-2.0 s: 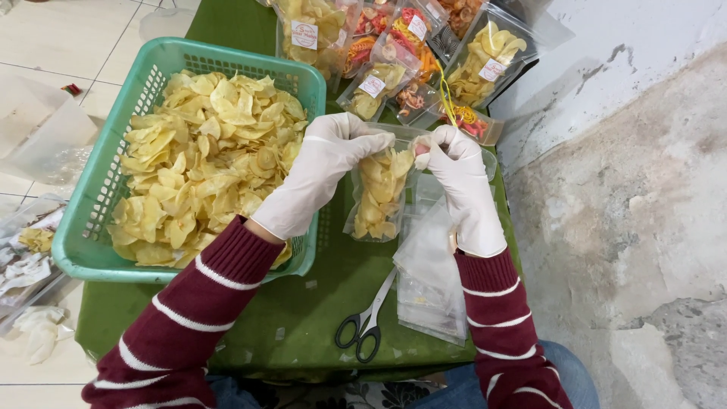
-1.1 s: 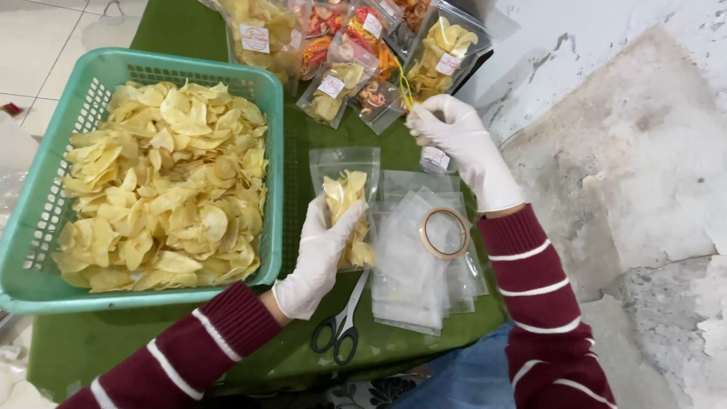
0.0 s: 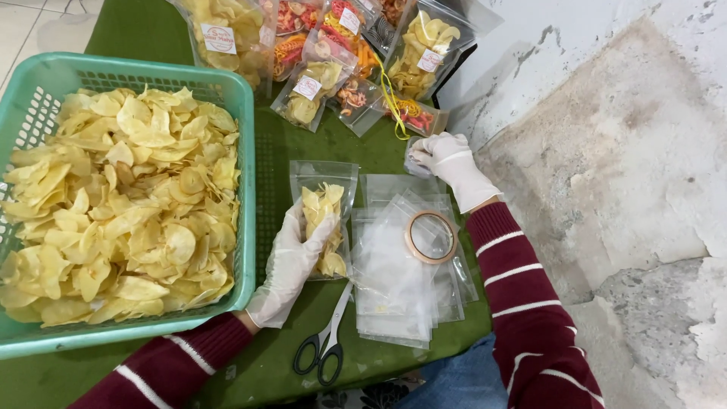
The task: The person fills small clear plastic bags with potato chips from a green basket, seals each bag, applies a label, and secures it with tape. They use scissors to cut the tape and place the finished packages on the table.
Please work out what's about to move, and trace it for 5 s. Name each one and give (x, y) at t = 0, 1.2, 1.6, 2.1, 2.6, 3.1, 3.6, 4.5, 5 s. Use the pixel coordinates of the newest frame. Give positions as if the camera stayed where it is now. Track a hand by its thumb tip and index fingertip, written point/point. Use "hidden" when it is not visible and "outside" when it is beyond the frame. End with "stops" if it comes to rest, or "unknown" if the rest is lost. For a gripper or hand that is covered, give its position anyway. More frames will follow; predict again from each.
small clear zip bag of potato chips: (324, 218) (337, 222) (329, 237) stops
small white label with red print: hidden (401, 136) (343, 203) (340, 219) (329, 215) (332, 216) (328, 218) stops
left hand: (339, 215)/(311, 192) (350, 229)/(301, 193) (313, 214)/(318, 201) (321, 210)/(331, 233) (313, 203)/(317, 203) (321, 211)/(321, 227) (338, 225)/(309, 203) (338, 225)/(319, 203) (330, 240)/(301, 200)
right hand: (413, 157)/(413, 151) (414, 128)/(407, 120) (345, 184)/(346, 190) (334, 210)/(337, 210) (351, 183)/(333, 118) (337, 214)/(326, 163) (337, 212)/(324, 175) (341, 204)/(328, 164) (376, 216)/(356, 183)

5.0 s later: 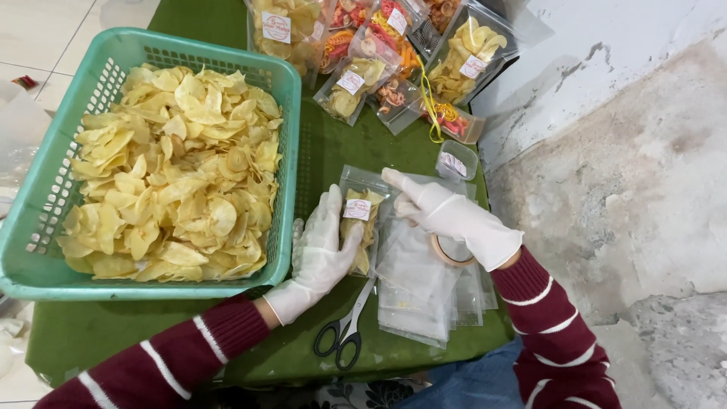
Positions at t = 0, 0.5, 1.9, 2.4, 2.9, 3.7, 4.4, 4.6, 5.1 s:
roll of clear tape: (452, 248) (452, 248) (452, 248) (451, 232) (451, 198) (437, 208) (431, 206) stops
left hand: (360, 227)/(336, 186) (356, 224)/(342, 189) (362, 223)/(349, 185) (369, 222)/(356, 181) (415, 244)/(396, 187) (408, 223)/(389, 215) (412, 222)/(389, 214) (401, 213)/(385, 217) (390, 201)/(378, 221)
right hand: (407, 209)/(390, 175) (377, 212)/(354, 175) (412, 200)/(399, 184) (445, 271)/(458, 255) (446, 228)/(442, 227) (429, 259)/(425, 245) (424, 260)/(418, 241) (423, 259)/(414, 236) (437, 237)/(414, 220)

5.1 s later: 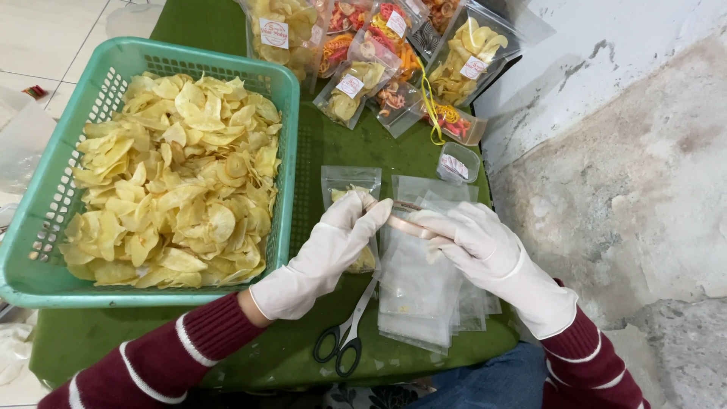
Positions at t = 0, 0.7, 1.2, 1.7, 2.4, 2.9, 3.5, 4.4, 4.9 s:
roll of clear tape: (411, 220) (432, 201) (433, 201) (428, 201) (403, 204) (408, 193) (445, 201) (441, 252) (401, 199)
left hand: (387, 207)/(375, 227) (360, 182)/(365, 201) (364, 175)/(365, 198) (362, 179)/(363, 200) (347, 195)/(336, 205) (345, 186)/(339, 202) (341, 195)/(368, 202) (407, 222)/(405, 227) (389, 190)/(379, 183)
right hand: (434, 245)/(411, 227) (458, 208)/(453, 194) (456, 205)/(453, 197) (448, 207)/(444, 196) (420, 205)/(411, 179) (428, 194)/(420, 173) (461, 195)/(472, 177) (473, 269)/(457, 280) (462, 237)/(476, 160)

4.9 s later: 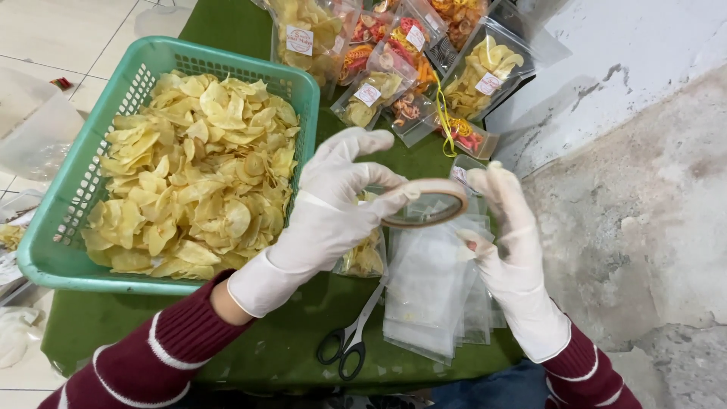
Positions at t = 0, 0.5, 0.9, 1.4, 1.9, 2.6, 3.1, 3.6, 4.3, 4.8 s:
small clear zip bag of potato chips: (365, 241) (365, 241) (365, 241) (365, 241) (365, 241) (365, 241) (365, 241) (364, 223) stops
roll of clear tape: (423, 203) (473, 198) (465, 207) (460, 207) (433, 203) (433, 212) (431, 212) (426, 207) (421, 210) (420, 210)
left hand: (408, 194)/(399, 188) (365, 139)/(396, 172) (397, 175)/(411, 211) (405, 187)/(397, 204) (366, 188)/(372, 200) (384, 230)/(380, 227) (388, 226)/(377, 224) (366, 202)/(364, 192) (353, 198)/(349, 207) (352, 198)/(348, 208)
right hand: (479, 244)/(495, 170) (482, 222)/(478, 204) (481, 225)/(483, 222) (474, 203)/(470, 206) (457, 201)/(451, 196) (456, 196)/(447, 205) (456, 197)/(446, 207) (451, 199)/(442, 200) (428, 207)/(427, 198) (430, 206)/(429, 197)

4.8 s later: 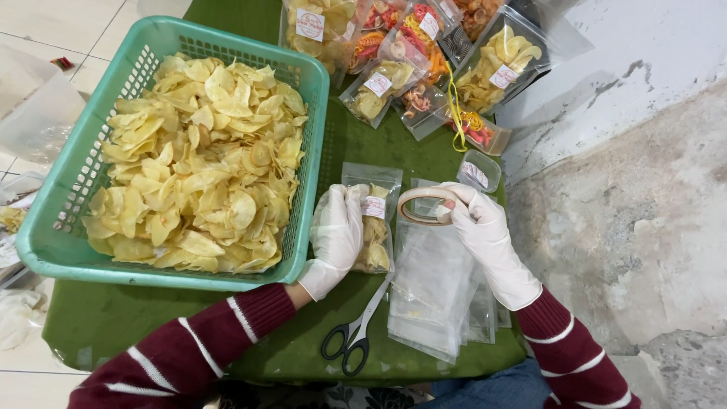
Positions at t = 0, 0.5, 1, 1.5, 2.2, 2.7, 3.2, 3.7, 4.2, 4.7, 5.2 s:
roll of clear tape: (429, 207) (431, 206) (444, 205) (441, 206) (429, 207) (433, 208) (433, 210) (432, 212) (427, 213) stops
left hand: (359, 192)/(355, 202) (360, 189)/(360, 197) (377, 214)/(380, 206) (369, 199)/(367, 203) (352, 185)/(347, 196) (354, 181)/(349, 191) (353, 182)/(350, 193) (350, 187)/(348, 200) (348, 188)/(346, 199) (349, 192)/(346, 200) (355, 195)/(346, 205)
right hand: (439, 203)/(438, 194) (444, 198)/(442, 190) (461, 190)/(454, 187) (456, 193)/(450, 190) (438, 202)/(433, 184) (442, 202)/(433, 184) (442, 203)/(433, 185) (441, 206)/(432, 187) (433, 208)/(426, 191) stops

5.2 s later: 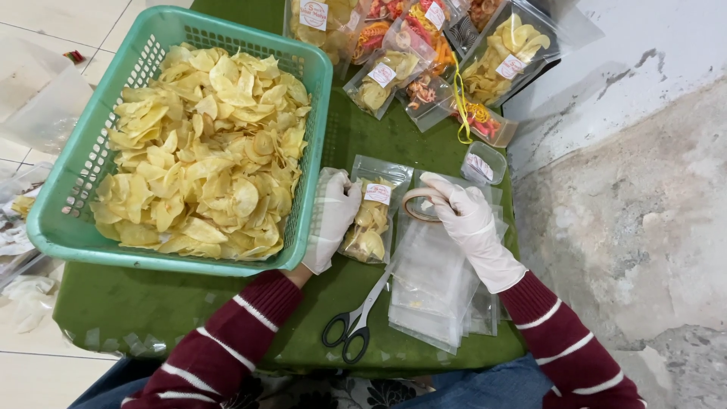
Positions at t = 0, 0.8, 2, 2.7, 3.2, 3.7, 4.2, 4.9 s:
left hand: (357, 185)/(348, 195) (357, 184)/(350, 191) (363, 178)/(353, 180) (350, 171)/(343, 193) (363, 173)/(347, 192) (349, 177)/(343, 191) (352, 178)/(344, 196) (358, 190)/(352, 179)
right hand: (432, 201)/(426, 183) (431, 202)/(422, 184) (427, 204)/(418, 185) (426, 202)/(417, 185) (424, 205)/(417, 187) (416, 206)/(410, 187) (423, 205)/(415, 189) (429, 207)/(422, 192)

